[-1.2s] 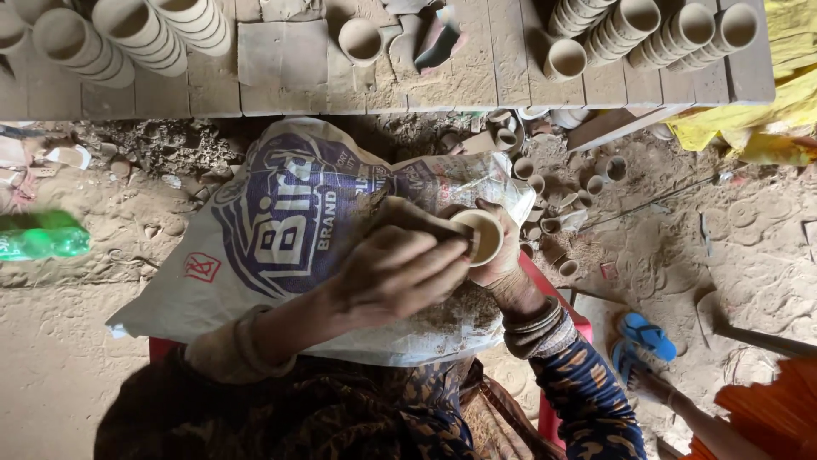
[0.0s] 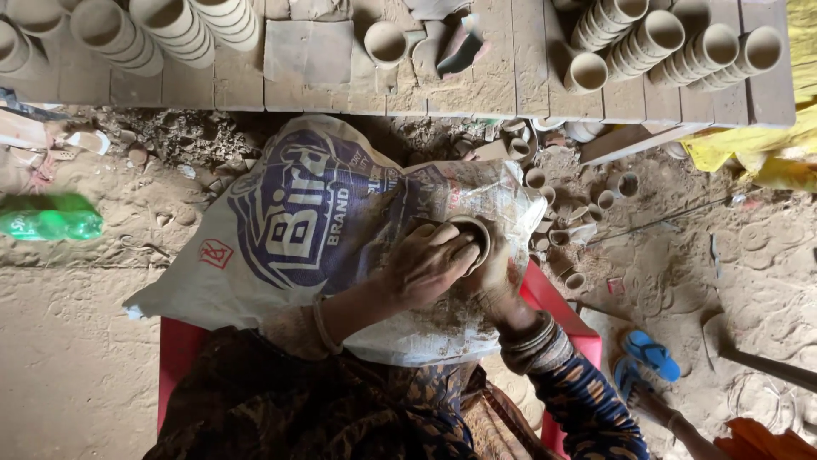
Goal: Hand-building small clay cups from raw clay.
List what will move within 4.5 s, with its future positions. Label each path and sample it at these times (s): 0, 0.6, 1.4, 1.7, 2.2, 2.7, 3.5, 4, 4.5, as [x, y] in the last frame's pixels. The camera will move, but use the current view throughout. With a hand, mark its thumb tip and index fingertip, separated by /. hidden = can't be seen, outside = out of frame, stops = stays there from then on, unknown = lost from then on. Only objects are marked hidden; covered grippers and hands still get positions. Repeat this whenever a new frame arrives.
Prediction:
small clay cup: [470, 244] [493, 250] [477, 237] [471, 241] [467, 235] [456, 243] [470, 237] [472, 245] [448, 234]
piece of sandpaper: [457, 238] [400, 212] [417, 209] [424, 232] [452, 244] [410, 217] [457, 255] [451, 265] [388, 210]
left hand: [468, 259]/[473, 246] [403, 221]/[416, 213] [455, 254]/[462, 241] [474, 268]/[480, 252] [466, 244]/[471, 235] [453, 258]/[458, 250] [491, 251]/[501, 242] [466, 278]/[472, 264] [328, 179]/[342, 172]
right hand: [457, 239]/[474, 217] [516, 216]/[475, 218] [505, 212]/[465, 212] [466, 223]/[466, 213] [466, 218]/[462, 202] [455, 233]/[455, 215] [480, 225]/[463, 213] [468, 223]/[470, 206] [453, 234]/[463, 207]

